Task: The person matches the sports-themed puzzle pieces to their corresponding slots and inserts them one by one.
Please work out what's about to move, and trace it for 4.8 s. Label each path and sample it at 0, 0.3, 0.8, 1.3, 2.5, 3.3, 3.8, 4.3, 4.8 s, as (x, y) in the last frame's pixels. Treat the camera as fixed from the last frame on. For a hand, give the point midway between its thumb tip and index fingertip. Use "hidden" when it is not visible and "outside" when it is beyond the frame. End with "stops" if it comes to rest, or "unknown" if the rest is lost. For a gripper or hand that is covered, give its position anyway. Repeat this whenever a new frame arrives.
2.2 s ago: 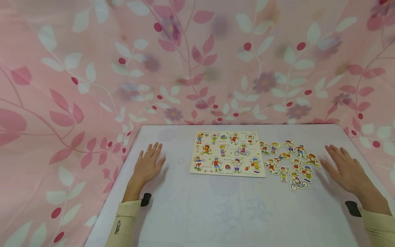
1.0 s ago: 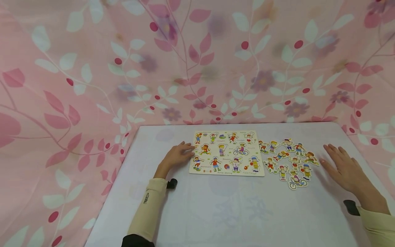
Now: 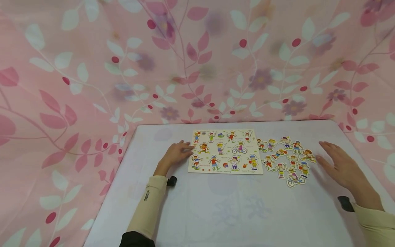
basketball girl puzzle piece: (280, 154) (280, 154) (280, 154) (279, 154) (271, 148) (238, 141) (215, 137) (202, 135) (197, 135)
right hand: (318, 150) (303, 150) (286, 153) (279, 156) (270, 148) (236, 141) (214, 137) (201, 136) (195, 136)

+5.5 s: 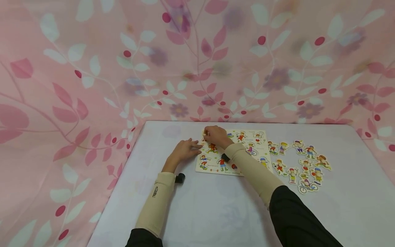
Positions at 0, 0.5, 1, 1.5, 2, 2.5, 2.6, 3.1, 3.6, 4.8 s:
right hand: (204, 136) (209, 133) (221, 134) (235, 139) (256, 143) (276, 145) (279, 146) (292, 146) (310, 151) unknown

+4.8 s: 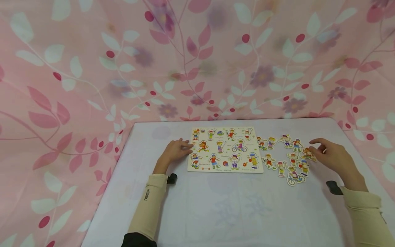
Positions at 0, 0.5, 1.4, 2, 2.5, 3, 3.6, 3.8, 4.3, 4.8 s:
badminton player puzzle piece: (281, 169) (281, 169) (281, 169) (282, 168) (276, 163) (252, 151) (229, 139) (220, 136) (213, 135) (210, 134)

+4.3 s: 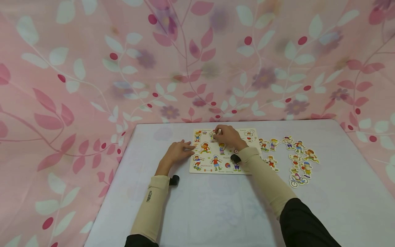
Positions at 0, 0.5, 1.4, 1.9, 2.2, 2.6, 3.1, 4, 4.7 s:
right hand: (213, 136) (211, 137) (211, 136) (212, 137) (214, 137) (222, 139) (232, 145) (261, 155) (271, 162)

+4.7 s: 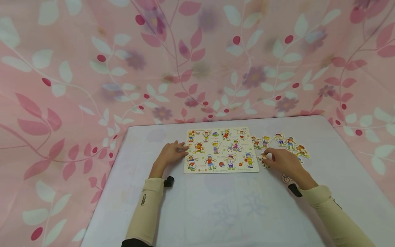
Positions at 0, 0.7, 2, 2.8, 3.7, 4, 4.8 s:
soccer boy puzzle piece: (264, 161) (265, 160) (236, 136) (227, 135) stops
right hand: (263, 159) (266, 159) (236, 135) (225, 132) (226, 134) (225, 134) (232, 133)

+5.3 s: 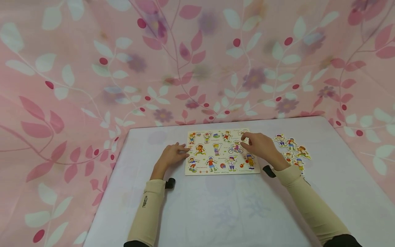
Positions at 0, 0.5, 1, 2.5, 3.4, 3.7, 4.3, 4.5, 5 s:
table tennis player puzzle piece: (288, 158) hidden hidden (284, 155) (256, 140) (250, 137) (244, 136) stops
right hand: (241, 143) (260, 147) (275, 151) (283, 155) (256, 138) (250, 136) (243, 135) stops

